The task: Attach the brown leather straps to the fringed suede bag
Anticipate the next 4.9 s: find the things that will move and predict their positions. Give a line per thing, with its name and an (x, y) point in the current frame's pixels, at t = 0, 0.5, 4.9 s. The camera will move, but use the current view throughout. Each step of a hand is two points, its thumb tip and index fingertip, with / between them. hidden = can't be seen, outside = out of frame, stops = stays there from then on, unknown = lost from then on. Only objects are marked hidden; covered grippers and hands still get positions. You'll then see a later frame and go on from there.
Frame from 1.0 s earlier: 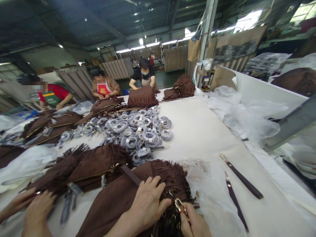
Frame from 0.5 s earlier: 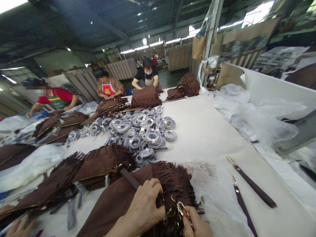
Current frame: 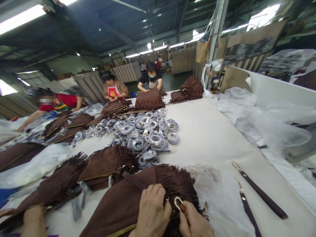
brown leather strap with gold clasp: hidden (190, 211) (147, 173)
brown leather strap with gold clasp: (248, 210) (248, 210) (189, 206)
left hand: (162, 199)/(166, 199) (161, 201)/(164, 200) (177, 202)/(178, 202)

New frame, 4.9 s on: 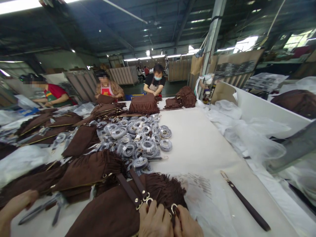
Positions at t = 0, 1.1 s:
brown leather strap with gold clasp: (179, 221) (186, 225)
left hand: (166, 216)/(167, 216) (147, 230)/(155, 213)
right hand: (178, 215)/(174, 207) (173, 211)/(171, 206)

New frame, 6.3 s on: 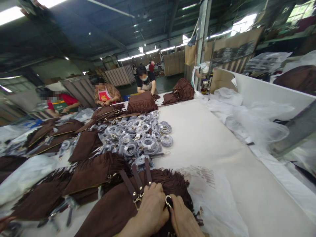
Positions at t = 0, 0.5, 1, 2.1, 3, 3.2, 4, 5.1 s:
brown leather strap with gold clasp: (173, 212) (170, 211) (167, 207) (165, 207) (161, 200) (160, 199) (171, 229) (171, 229)
left hand: (163, 207)/(164, 210) (160, 205)/(160, 206) (158, 202)/(159, 203) (153, 205)/(153, 199) (150, 200)/(152, 198) (149, 199)/(151, 195) (142, 198)/(145, 182) (144, 204)/(146, 190)
right hand: (175, 207)/(168, 198) (176, 211)/(165, 196) (170, 206)/(162, 200) (164, 207)/(159, 203) (161, 200)/(157, 197) (161, 201)/(156, 195) (195, 215)/(190, 217) outside

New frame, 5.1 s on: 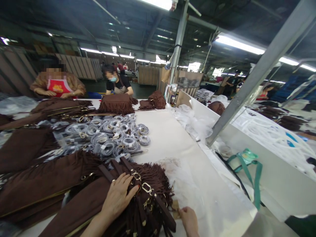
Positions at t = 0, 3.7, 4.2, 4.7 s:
left hand: (135, 187)/(134, 178) (76, 177)/(84, 177) (112, 184)/(111, 190) (124, 192)/(126, 190)

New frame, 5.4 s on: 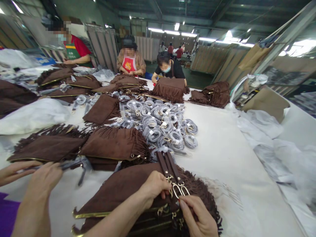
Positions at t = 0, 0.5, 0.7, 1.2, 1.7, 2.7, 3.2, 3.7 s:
brown leather strap with gold clasp: (165, 170) (159, 166) (159, 167) (159, 166) (162, 168) stops
small clear plastic strip: (177, 200) (170, 189) (170, 189) (166, 189) (167, 194) (160, 193) (164, 195) (172, 198)
left hand: (171, 186)/(168, 190) (164, 180)/(162, 186) (165, 181)/(163, 186) (165, 180)/(162, 186) (165, 198)/(165, 189) (161, 201)/(162, 193) (166, 197)/(164, 200) (160, 186)/(159, 191)
right hand: (182, 203)/(179, 201) (176, 191)/(173, 191) (175, 190)/(172, 191) (171, 191)/(167, 196) (171, 196)/(168, 201) (168, 197)/(163, 200) (172, 199)/(164, 196) (184, 205)/(183, 193)

